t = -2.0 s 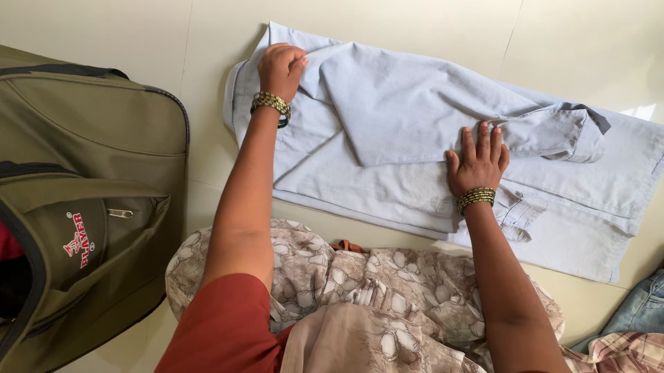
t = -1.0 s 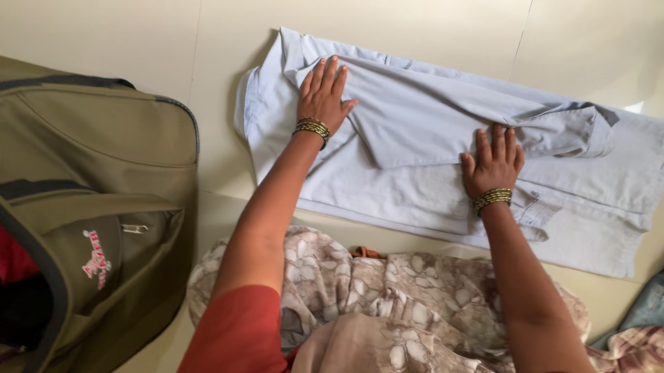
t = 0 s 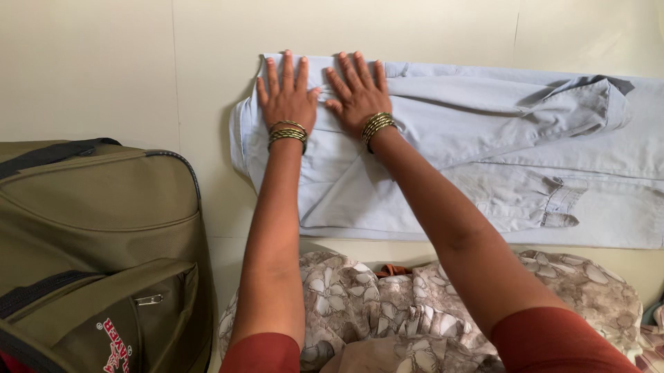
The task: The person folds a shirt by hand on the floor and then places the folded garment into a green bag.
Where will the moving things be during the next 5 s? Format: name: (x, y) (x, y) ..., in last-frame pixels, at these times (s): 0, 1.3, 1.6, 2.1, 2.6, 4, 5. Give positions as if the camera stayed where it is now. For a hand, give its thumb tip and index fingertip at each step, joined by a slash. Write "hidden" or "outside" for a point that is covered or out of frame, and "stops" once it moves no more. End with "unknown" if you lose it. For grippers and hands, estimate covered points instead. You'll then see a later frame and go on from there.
light blue long-sleeved shirt: (451, 153) (440, 154) (443, 153) (444, 159) (457, 161) (477, 158) (485, 160)
left hand: (317, 90)/(302, 58) (322, 69)/(316, 53) (411, 112)/(404, 86) (385, 123)/(372, 90) (412, 151)/(397, 113) (411, 151)/(398, 113) (418, 141)/(410, 118)
right hand: (325, 97)/(331, 65) (412, 63)/(422, 57) (367, 124)/(375, 96) (443, 118)/(465, 89) (508, 153)/(524, 130) (608, 106)/(614, 98) (595, 119)/(595, 96)

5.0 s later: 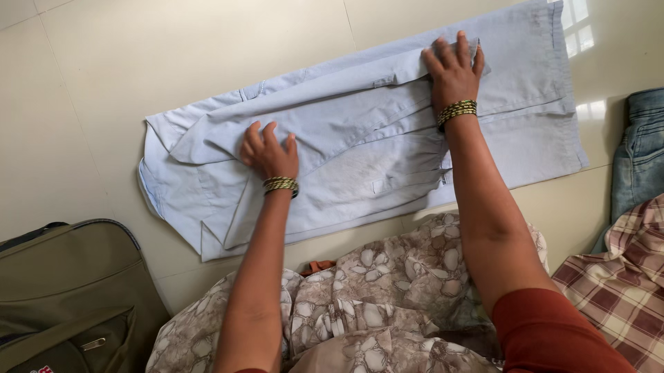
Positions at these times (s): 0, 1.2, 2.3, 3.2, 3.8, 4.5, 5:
light blue long-sleeved shirt: (361, 135) (358, 132) (351, 138) (356, 130) (343, 134) (335, 140) (329, 143)
left hand: (295, 139)/(275, 123) (338, 102)/(314, 78) (324, 136)/(302, 113) (333, 102)/(314, 79) (273, 122)/(254, 98) (228, 102)/(219, 90) (195, 130)/(163, 118)
right hand: (444, 66)/(433, 48) (345, 88)/(350, 60) (402, 106)/(425, 80) (329, 103)/(330, 75) (324, 104)/(329, 75) (252, 101)/(244, 96) (227, 134)/(225, 102)

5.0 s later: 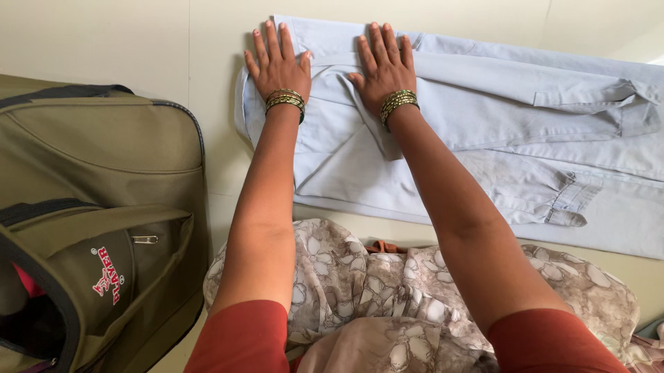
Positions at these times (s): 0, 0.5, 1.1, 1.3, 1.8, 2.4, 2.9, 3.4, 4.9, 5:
light blue long-sleeved shirt: (451, 135) (465, 132) (456, 131) (476, 142) (466, 142) (482, 146) (492, 135) (498, 126) (476, 130) (481, 130)
left hand: (308, 50)/(280, 19) (370, 103)/(362, 68) (396, 140)/(388, 109) (353, 104)/(345, 96) (348, 115)/(346, 112) (439, 149)/(434, 111) (439, 126)/(439, 103) (418, 72)/(424, 70) (410, 198)/(412, 168) (409, 204)/(413, 174)
right hand: (347, 73)/(361, 35) (373, 120)/(386, 85) (394, 151)/(408, 120) (449, 157)/(467, 133) (388, 182)/(384, 161) (514, 142)/(542, 120) (605, 124)/(606, 116) (627, 100)/(620, 104) (553, 173)/(572, 168) (546, 173)/(572, 167)

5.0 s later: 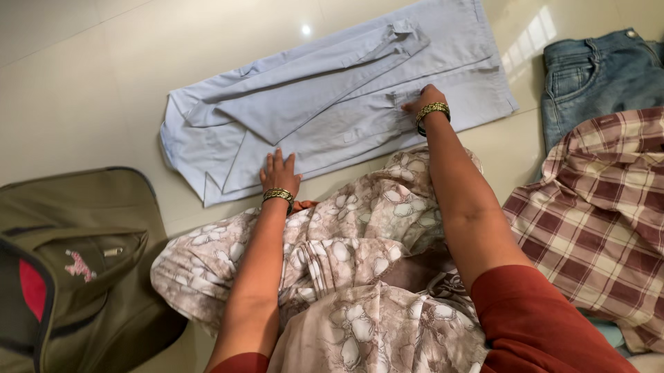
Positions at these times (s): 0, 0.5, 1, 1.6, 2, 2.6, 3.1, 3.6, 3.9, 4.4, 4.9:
left hand: (300, 176)/(292, 153) (300, 183)/(294, 162) (298, 178)/(289, 161) (247, 168)/(251, 177) (238, 182)/(239, 179) (283, 160)/(276, 155) (283, 160)/(270, 153) (310, 147)/(306, 142) stops
right hand: (404, 109)/(424, 96) (414, 90)/(429, 81) (442, 78)/(450, 71) (430, 101)/(449, 75) (431, 101)/(445, 78) (439, 93)/(463, 78) (459, 93)/(456, 87) (450, 118)/(445, 98) (455, 125)/(445, 101) (442, 96)/(449, 91) (436, 94)/(448, 92)

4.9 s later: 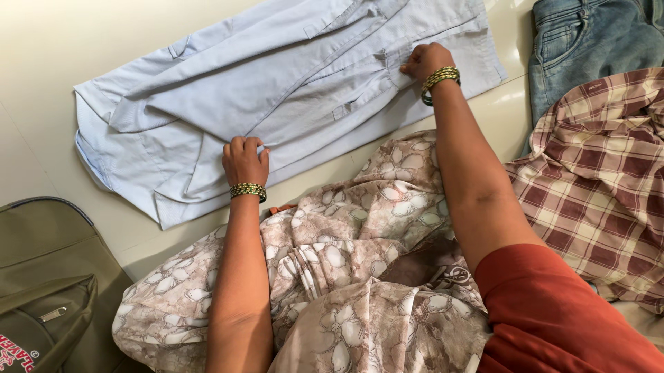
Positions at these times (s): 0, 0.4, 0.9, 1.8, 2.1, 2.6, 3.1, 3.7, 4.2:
light blue long-sleeved shirt: (290, 88) (296, 86) (298, 88) (279, 88) (267, 95) (252, 97) (221, 104) (226, 103) (237, 103)
left hand: (266, 151)/(259, 144) (271, 148)/(262, 137) (284, 150)/(270, 126) (305, 138)/(291, 114) (392, 99)/(382, 60) outside (225, 74)/(263, 46) (206, 93)/(221, 87) (248, 124)/(236, 130)
right hand: (401, 70)/(414, 67) (415, 48)/(421, 35) (437, 18)/outside (441, 20)/(444, 20) (422, 41)/(428, 37) (389, 28)/(382, 19) (275, 94)/(270, 78) (234, 124)/(232, 82) (368, 122)/(364, 75)

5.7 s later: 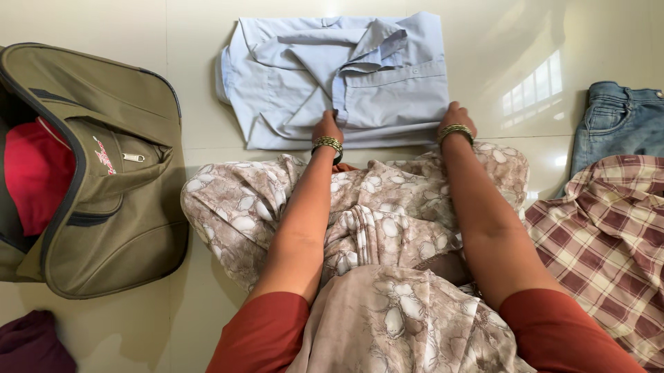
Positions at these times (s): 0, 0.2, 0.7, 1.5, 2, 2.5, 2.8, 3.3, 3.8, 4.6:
light blue long-sleeved shirt: (337, 83) (339, 84) (336, 67) (335, 55) (335, 52) (328, 58) (331, 52) (333, 55) (337, 50) (340, 47)
left hand: (336, 127)/(332, 114) (339, 134)/(334, 120) (347, 87)/(348, 82) (381, 48)/(369, 25) (309, 19)/(304, 12) outside outside (340, 46)/(331, 51) (337, 58)/(329, 59) (375, 55)/(377, 50)
right hand: (447, 120)/(454, 110) (448, 121)/(453, 112) (410, 112)/(403, 99) (379, 102)/(382, 103) (395, 46)/(395, 44) (424, 54)/(426, 30) (428, 28)/(433, 10) (362, 65)/(359, 45) (375, 46)/(370, 40) (374, 41)/(377, 44)

